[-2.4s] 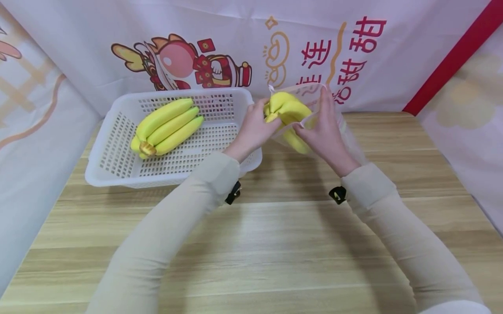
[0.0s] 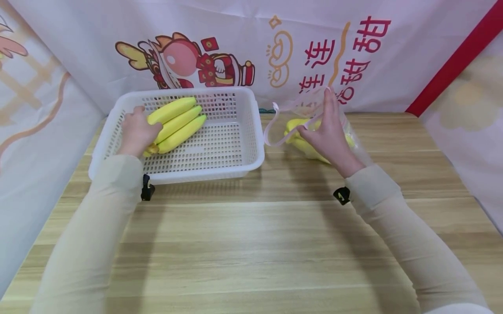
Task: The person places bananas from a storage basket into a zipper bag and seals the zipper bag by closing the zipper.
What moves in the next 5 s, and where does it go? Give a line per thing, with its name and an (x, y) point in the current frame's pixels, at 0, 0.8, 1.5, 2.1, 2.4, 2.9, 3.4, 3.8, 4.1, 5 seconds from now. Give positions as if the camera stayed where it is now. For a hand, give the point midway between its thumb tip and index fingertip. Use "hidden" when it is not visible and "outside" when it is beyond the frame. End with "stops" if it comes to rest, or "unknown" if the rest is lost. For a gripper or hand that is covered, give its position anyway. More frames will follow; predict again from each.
yellow banana bunch: (174, 125) (173, 125) (177, 126) (177, 126) (174, 119) (180, 102) (205, 96) (233, 99) (246, 100) (275, 104)
left hand: (147, 114) (148, 130) (152, 135) (150, 131) (149, 125) (154, 109) (178, 101) (203, 103) (214, 104) (240, 104)

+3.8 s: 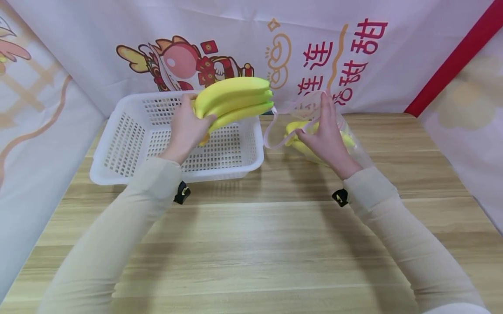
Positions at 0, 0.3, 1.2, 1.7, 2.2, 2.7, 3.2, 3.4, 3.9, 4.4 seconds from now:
yellow banana bunch: (232, 101) (245, 102) (273, 106) (277, 105) (279, 105) (280, 104) (282, 108) (282, 108) (286, 110) (287, 111)
clear zipper bag with pink seal: hidden (315, 130) hidden hidden (317, 133) (319, 132) (321, 133) (321, 133) (323, 134) (327, 135)
left hand: (203, 105) (214, 106) (239, 106) (244, 102) (249, 106) (251, 109) (258, 111) (258, 110) (265, 113) (272, 112)

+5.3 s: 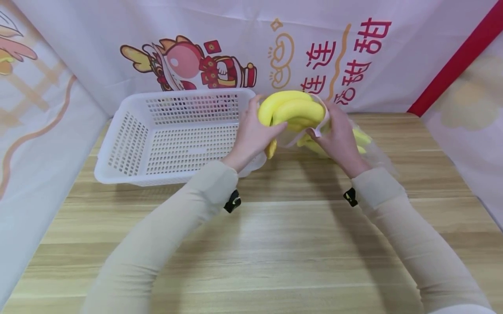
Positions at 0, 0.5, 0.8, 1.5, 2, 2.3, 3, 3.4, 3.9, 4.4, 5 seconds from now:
yellow banana bunch: (314, 146) (314, 146) (314, 146) (314, 146) (314, 146) (314, 146) (314, 146) (354, 137) (320, 143) (327, 143) (321, 145)
yellow banana bunch: (290, 110) (294, 117) (296, 116) (300, 116) (302, 115) (301, 115) (303, 112) (305, 112) (303, 111) (308, 117) (314, 117)
clear zipper bag with pink seal: (332, 136) (335, 135) (336, 135) (330, 133) (329, 133) (330, 132) (329, 128) (335, 128) (330, 127) (328, 122) (327, 116)
left hand: (271, 110) (282, 119) (283, 122) (283, 127) (285, 125) (287, 124) (280, 116) (282, 116) (274, 112) (259, 113) (271, 119)
right hand: (307, 115) (298, 120) (302, 119) (305, 116) (303, 114) (301, 114) (301, 111) (297, 112) (304, 104) (321, 96) (345, 78)

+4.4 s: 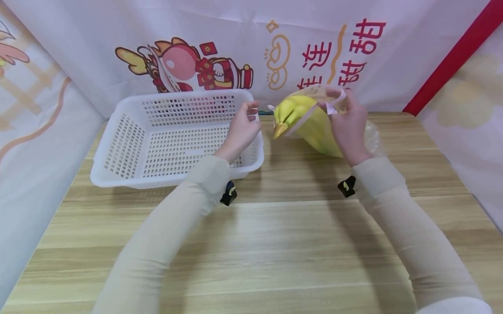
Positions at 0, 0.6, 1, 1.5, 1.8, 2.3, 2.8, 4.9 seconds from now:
yellow banana bunch: (324, 145) (318, 147) (300, 144) (292, 146) (291, 146) (288, 147) (288, 146) (288, 151)
clear zipper bag with pink seal: (325, 123) (323, 117) (317, 115) (317, 113) (314, 111) (313, 110) (312, 108) (313, 114)
left hand: (256, 114) (268, 121) (274, 109) (278, 107) (277, 105) (273, 101) (266, 91) (268, 79)
right hand: (317, 97) (341, 79) (344, 75) (342, 74) (339, 72) (347, 70) (355, 65) unknown

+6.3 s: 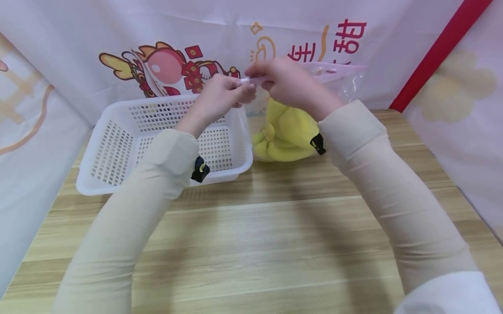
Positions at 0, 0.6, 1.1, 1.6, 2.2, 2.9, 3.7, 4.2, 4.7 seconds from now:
left hand: (252, 90) (242, 87) (243, 87) (245, 87) (256, 84) (253, 87) (259, 87) (259, 86) (255, 86)
right hand: (251, 81) (249, 82) (246, 83) (254, 84) (265, 86) (271, 87) (276, 83) (278, 85) (286, 82)

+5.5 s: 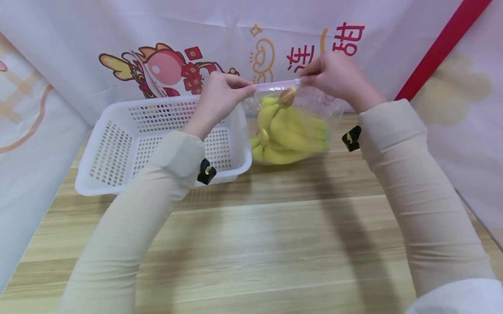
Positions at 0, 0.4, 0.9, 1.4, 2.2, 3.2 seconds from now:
right hand: (294, 79) (292, 82) (293, 81) (305, 80) (307, 81) (322, 77)

